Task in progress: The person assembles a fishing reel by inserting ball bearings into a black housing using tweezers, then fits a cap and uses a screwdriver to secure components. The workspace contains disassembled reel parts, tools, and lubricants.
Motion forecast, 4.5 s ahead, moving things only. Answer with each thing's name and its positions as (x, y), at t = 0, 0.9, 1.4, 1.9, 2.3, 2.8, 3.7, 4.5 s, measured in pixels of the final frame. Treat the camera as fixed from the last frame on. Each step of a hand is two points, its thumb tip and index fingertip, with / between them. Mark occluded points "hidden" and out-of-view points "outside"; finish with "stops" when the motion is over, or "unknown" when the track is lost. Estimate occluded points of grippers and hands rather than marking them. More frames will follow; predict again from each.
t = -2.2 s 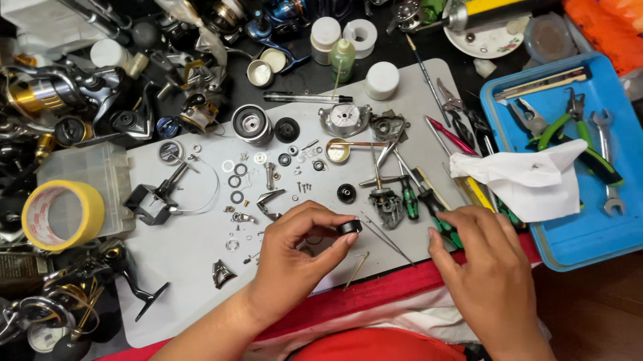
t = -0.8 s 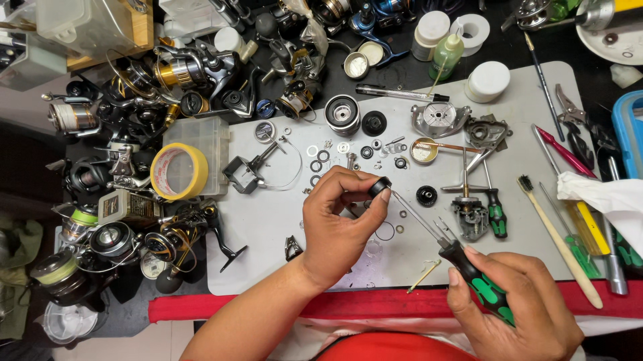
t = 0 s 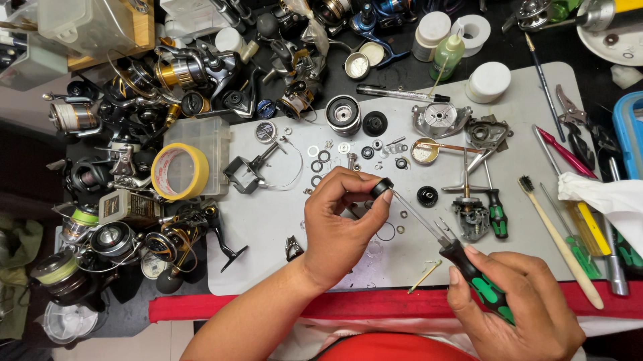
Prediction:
black round housing cap: (381, 188) (387, 192) (396, 201) (400, 205) (398, 207) (399, 209) (397, 211) (409, 197)
large green and black screwdriver: (462, 264) (463, 260) (466, 266) (458, 270) (463, 270) (467, 275) (465, 279) (532, 251)
left hand: (387, 193)/(377, 189) (393, 199)/(382, 195) (398, 207)/(391, 202) (401, 211)/(394, 206) (401, 212)/(394, 207) (401, 217)/(392, 212) (400, 219)/(392, 212) (411, 205)/(407, 181)
right hand: (453, 263)/(471, 249) (457, 270)/(469, 240) (447, 274)/(462, 254) (461, 266)/(439, 263) (449, 276)/(444, 265) (464, 278)/(461, 269) (456, 287)/(463, 267) (528, 258)/(531, 233)

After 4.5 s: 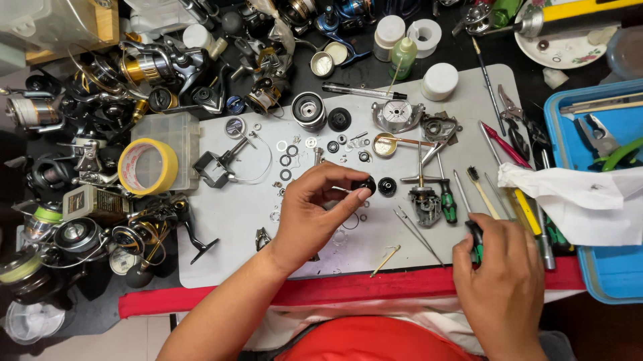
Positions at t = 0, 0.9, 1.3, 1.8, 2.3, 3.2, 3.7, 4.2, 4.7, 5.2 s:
black round housing cap: (364, 186) (426, 239) (415, 256) (386, 224) stops
large green and black screwdriver: (474, 233) (460, 230) stops
grey reel body with shaft: (424, 205) (424, 205) (424, 205) (424, 205) (424, 205) (423, 211) (336, 245) (300, 258) (306, 264) (329, 269)
thin black O-ring: (350, 221) (350, 221) (350, 221) (350, 221) (350, 221) (350, 221) (350, 221) (347, 221) (357, 233) (360, 270)
left hand: (366, 193)/(362, 171) (422, 256)/(415, 225) (412, 273)/(402, 240) (294, 248)/(307, 248) (257, 255)/(271, 247) (344, 267)/(358, 243) (328, 259)/(345, 222) (282, 264)/(313, 247) (287, 271)/(325, 254) (309, 270)/(347, 261)
right hand: (472, 239)/(474, 217) (432, 262)/(431, 226) (419, 269)/(415, 239) (387, 237)/(391, 215) (420, 211)/(436, 186) (407, 211)/(430, 201) (347, 258)/(359, 233) (356, 224)/(362, 217) (361, 234)/(362, 231) (371, 273)/(383, 265)

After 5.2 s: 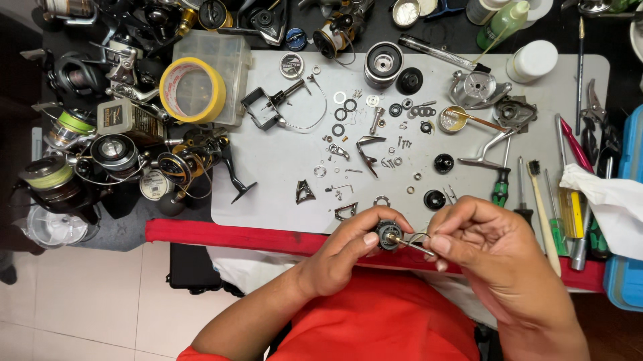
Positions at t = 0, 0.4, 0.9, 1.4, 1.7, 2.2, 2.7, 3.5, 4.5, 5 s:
black round housing cap: (434, 200) (434, 200) (434, 200) (434, 200) (434, 200) (434, 200) (434, 200) (435, 199) (482, 224) (491, 232)
grey reel body with shaft: (388, 235) (391, 233) (392, 235) (394, 238) (394, 242) (395, 243) (397, 241) (372, 224) (388, 230) (395, 233)
left hand: (376, 233)/(406, 230) (382, 230)/(408, 229) (392, 241)/(410, 230) (393, 244)/(410, 235) (395, 248)/(408, 242) (394, 253)/(411, 243) (402, 257)/(416, 239) (390, 245)/(392, 218) (406, 250)/(407, 215) (412, 254)/(418, 219)
right hand: (432, 247)/(446, 242) (410, 238)/(418, 233) (411, 237)/(421, 233) (411, 240)/(426, 237) (404, 239)/(421, 235) (408, 244)/(420, 237) (412, 255)/(422, 238) (429, 213)/(438, 190) (502, 236)/(487, 204) (504, 245)/(499, 212)

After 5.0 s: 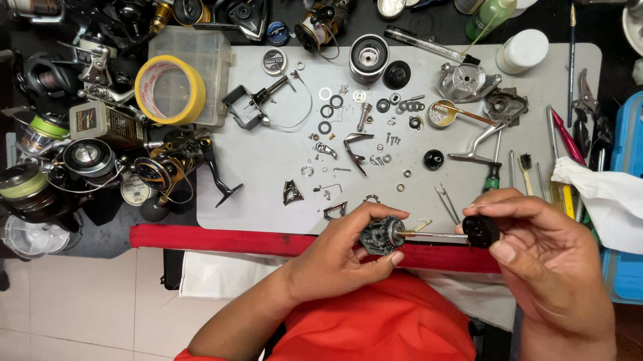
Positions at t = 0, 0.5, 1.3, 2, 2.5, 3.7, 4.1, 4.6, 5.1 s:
black round housing cap: (480, 231) (465, 229) (426, 238) (422, 235) (421, 235) (338, 224) (335, 229) (332, 226) (352, 234)
grey reel body with shaft: (383, 235) (386, 236) (399, 243) (397, 241) (396, 242) (326, 221) (325, 225) (322, 223) (343, 230)
tiny metal screw: hidden hidden hidden hidden hidden hidden hidden (385, 158) (413, 215)
left hand: (400, 256)/(406, 219) (403, 258)/(413, 214) (417, 267)/(429, 224) (417, 265)/(430, 223) (419, 264)/(429, 225) (336, 239)/(348, 215) (331, 243)/(347, 218) (329, 241)/(345, 217) (350, 250)/(366, 227)
right hand: (493, 244)/(488, 210) (472, 248)/(472, 213) (433, 261)/(432, 225) (430, 259)/(431, 224) (429, 257)/(428, 223) (409, 199)/(410, 189) (373, 165)/(376, 159) (391, 167)/(392, 165) (419, 221)/(416, 212)

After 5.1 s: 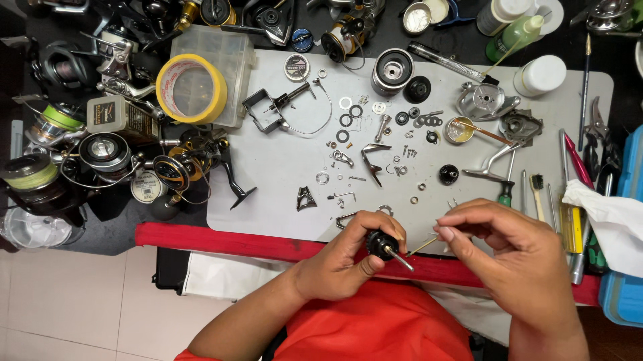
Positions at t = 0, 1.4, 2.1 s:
black round housing cap: (383, 245) (398, 259) (392, 255)
grey reel body with shaft: (372, 240) (388, 254) (380, 250)
left hand: (380, 260)/(394, 238) (397, 275)/(413, 252) (387, 270)/(402, 245)
right hand: (442, 235)/(440, 226) (430, 277)/(419, 254) (398, 172)/(402, 168)

